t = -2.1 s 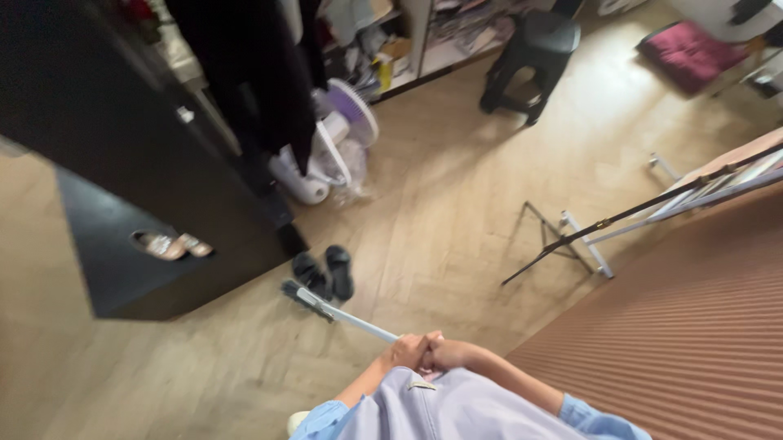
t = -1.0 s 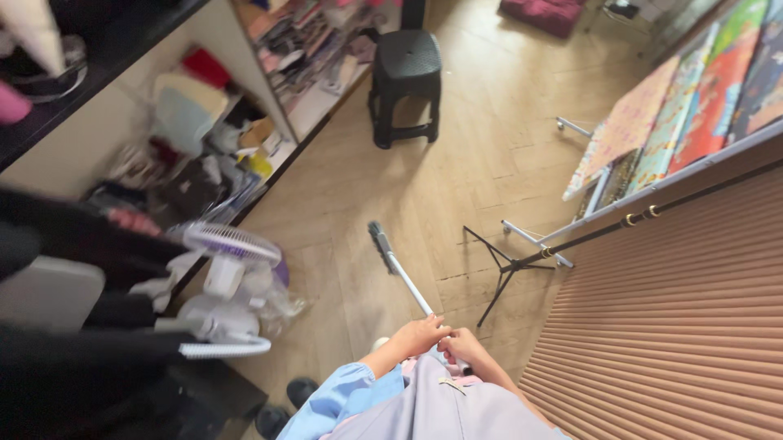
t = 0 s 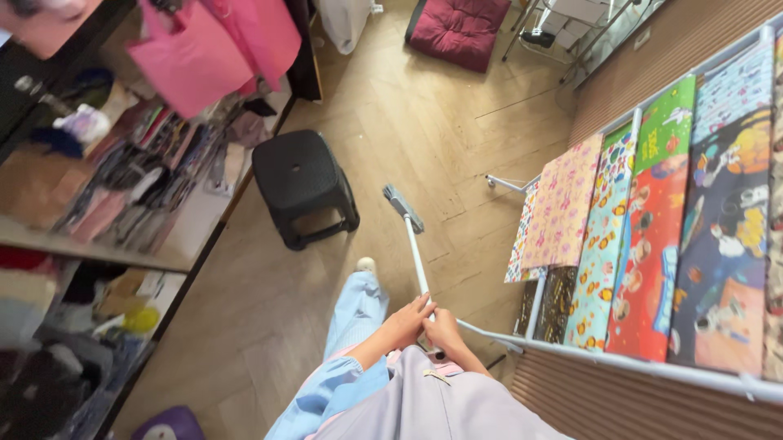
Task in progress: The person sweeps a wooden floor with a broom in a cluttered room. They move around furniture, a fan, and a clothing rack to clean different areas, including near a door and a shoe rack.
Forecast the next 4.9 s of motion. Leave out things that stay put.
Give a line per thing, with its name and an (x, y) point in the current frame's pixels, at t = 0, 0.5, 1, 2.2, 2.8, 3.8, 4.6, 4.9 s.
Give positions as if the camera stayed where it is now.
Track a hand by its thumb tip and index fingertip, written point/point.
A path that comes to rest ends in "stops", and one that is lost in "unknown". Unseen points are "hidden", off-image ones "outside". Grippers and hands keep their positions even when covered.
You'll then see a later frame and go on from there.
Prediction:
broom with white handle and gray bristles: (415, 253) (437, 223) (442, 191) (365, 236) (318, 186) (306, 339) (299, 293) (304, 301)
left hand: (423, 327)/(435, 303) (428, 304)/(435, 278) (433, 288)/(429, 262) (432, 228)/(431, 229) (400, 241)/(397, 241) (386, 248)/(382, 250) (362, 289)/(360, 288) (347, 295)/(346, 294)
right hand: (424, 320)/(425, 322) (441, 269)/(443, 277) (448, 221)/(451, 227) (410, 232)/(409, 229) (357, 185)/(356, 182) (335, 295)/(340, 288) (321, 251)/(325, 251) (329, 266)/(327, 268)

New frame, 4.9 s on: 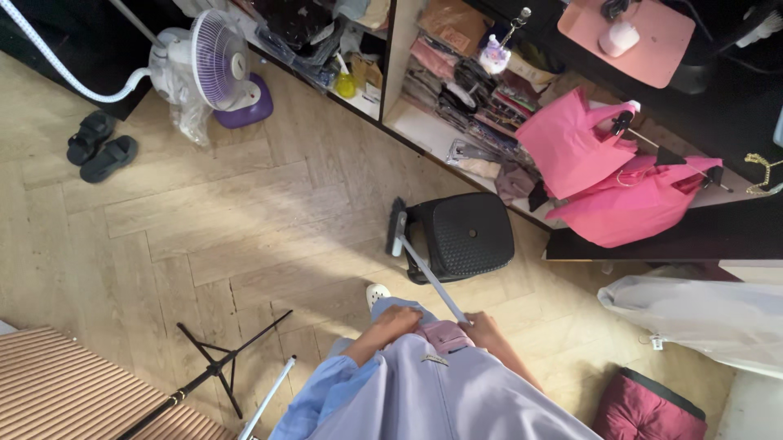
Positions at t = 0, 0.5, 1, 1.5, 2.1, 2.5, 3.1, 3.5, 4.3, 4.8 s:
broom with white handle and gray bristles: (429, 276) (438, 209) (355, 266) (276, 253) (359, 195) (312, 231) (245, 222) (229, 236) (252, 295) (136, 238)
left hand: (415, 322)/(418, 319) (431, 300)/(431, 299) (392, 314)/(388, 315) (347, 318)/(344, 300) (352, 294)/(348, 278) (353, 262)/(349, 261) (329, 231)/(320, 224) (307, 232)/(277, 228) (240, 248)/(228, 263) (180, 217)/(170, 231)
right hand: (453, 319)/(453, 313) (443, 248)/(453, 246) (368, 299)/(367, 302) (319, 285)/(325, 290) (355, 232)/(357, 231) (333, 261)/(332, 263) (273, 227)/(273, 219) (290, 225)/(297, 221) (252, 262)/(258, 259) (133, 194)/(139, 198)

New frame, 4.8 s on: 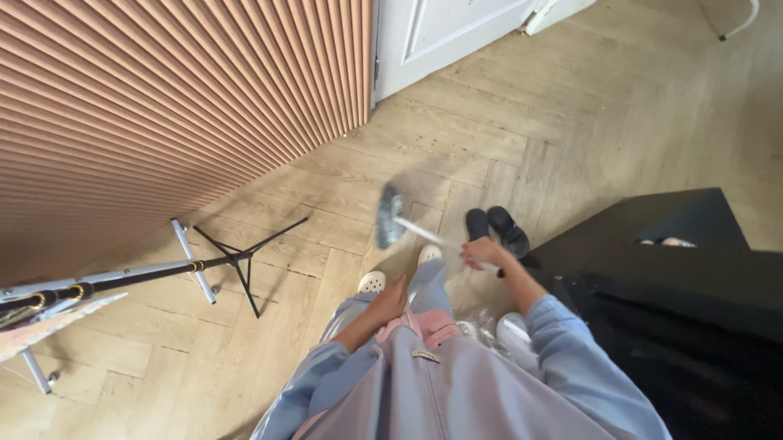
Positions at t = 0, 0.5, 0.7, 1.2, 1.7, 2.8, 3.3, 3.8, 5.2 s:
broom with white handle and gray bristles: (420, 231) (493, 181) (439, 187) (497, 157) (511, 129) (524, 90) (501, 73) (586, 44) (660, 68)
left hand: (410, 290)/(406, 268) (449, 247)/(443, 225) (463, 229)/(454, 201) (507, 202)/(500, 181) (548, 181)/(539, 152) (520, 151)/(526, 123) (522, 130)/(540, 113) (612, 98)/(633, 80) (632, 55)/(654, 54)
right hand: (460, 253)/(456, 252) (506, 213)/(512, 219) (482, 219)/(484, 224) (515, 183)/(505, 177) (538, 157)/(539, 162) (520, 126)/(521, 132) (516, 85)/(508, 84) (601, 68)/(592, 73) (644, 90)/(643, 88)

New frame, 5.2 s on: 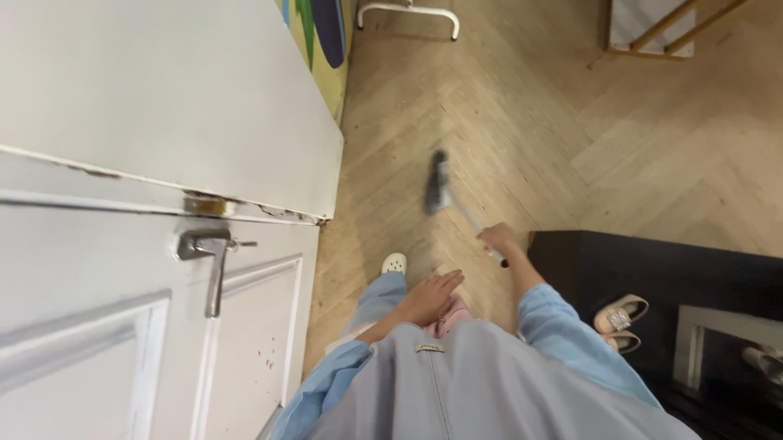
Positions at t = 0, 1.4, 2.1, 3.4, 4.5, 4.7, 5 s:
broom with white handle and gray bristles: (464, 213) (508, 122) (364, 48) outside (463, 100) (480, 92) (543, 65)
left hand: (448, 300)/(460, 276) (467, 200)/(479, 171) (383, 105)/(397, 77) (418, 58)/(437, 50) (450, 56)/(466, 70) (465, 43)/(477, 59) (494, 44)/(510, 59)
right hand: (479, 250)/(474, 241) (508, 150)/(507, 159) (376, 55)/(379, 70) (413, 16)/(418, 27) (456, 91)/(453, 85) (482, 68)/(479, 64) (532, 31)/(530, 31)

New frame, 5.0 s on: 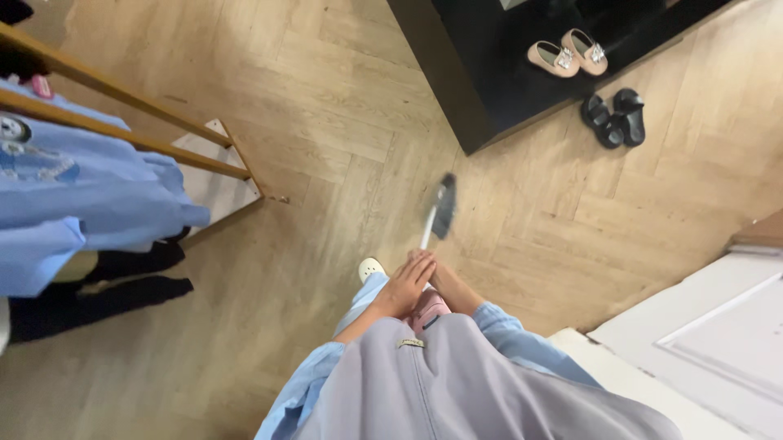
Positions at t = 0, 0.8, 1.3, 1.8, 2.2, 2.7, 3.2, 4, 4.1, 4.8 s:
broom with white handle and gray bristles: (428, 229) (500, 267) (446, 202) (480, 208) (555, 256) (475, 188) (451, 222) (603, 204) (596, 207) (597, 164)
left hand: (420, 286)/(432, 264) (437, 328)/(484, 313) (450, 279)/(466, 260) (477, 295)/(506, 291) (491, 270)/(511, 262) (492, 261)/(512, 244) (502, 307)/(526, 296) (547, 297)/(578, 306) (542, 294)/(574, 302) (540, 301)/(564, 287)
right hand: (394, 251)/(399, 256) (470, 297)/(466, 301) (427, 234)/(432, 237) (488, 271)/(486, 275) (525, 283)/(522, 287) (460, 224)/(465, 228) (467, 268)/(465, 270) (566, 257)/(569, 255) (556, 256)/(562, 254) (600, 204)/(597, 200)

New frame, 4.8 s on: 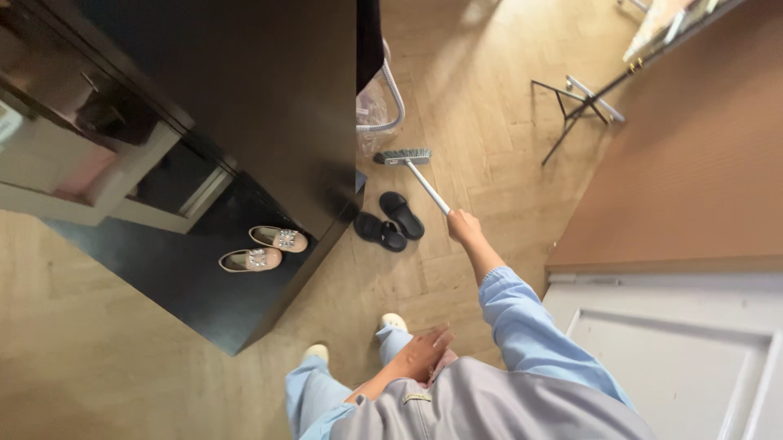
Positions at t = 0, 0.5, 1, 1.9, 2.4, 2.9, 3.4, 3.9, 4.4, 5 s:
broom with white handle and gray bristles: (427, 187) (441, 235) (407, 318) (258, 327) (300, 308) (246, 349) (215, 358) (272, 394) (148, 360) (193, 429)
left hand: (437, 364)/(450, 335) (440, 370)/(450, 343) (396, 383)/(405, 362) (287, 420)/(283, 394) (289, 391)/(283, 369) (288, 391)/(282, 376) (271, 416)/(263, 393) outside/(247, 431) (173, 397)/(166, 378) (232, 364)/(209, 353)
right hand: (453, 220)/(451, 217) (464, 261)/(463, 262) (437, 368)/(438, 365) (264, 378)/(271, 368) (338, 356)/(350, 345) (245, 405)/(244, 404) (260, 382)/(255, 378) (266, 394)/(266, 396) (169, 384)/(172, 391) (242, 381)/(244, 382)

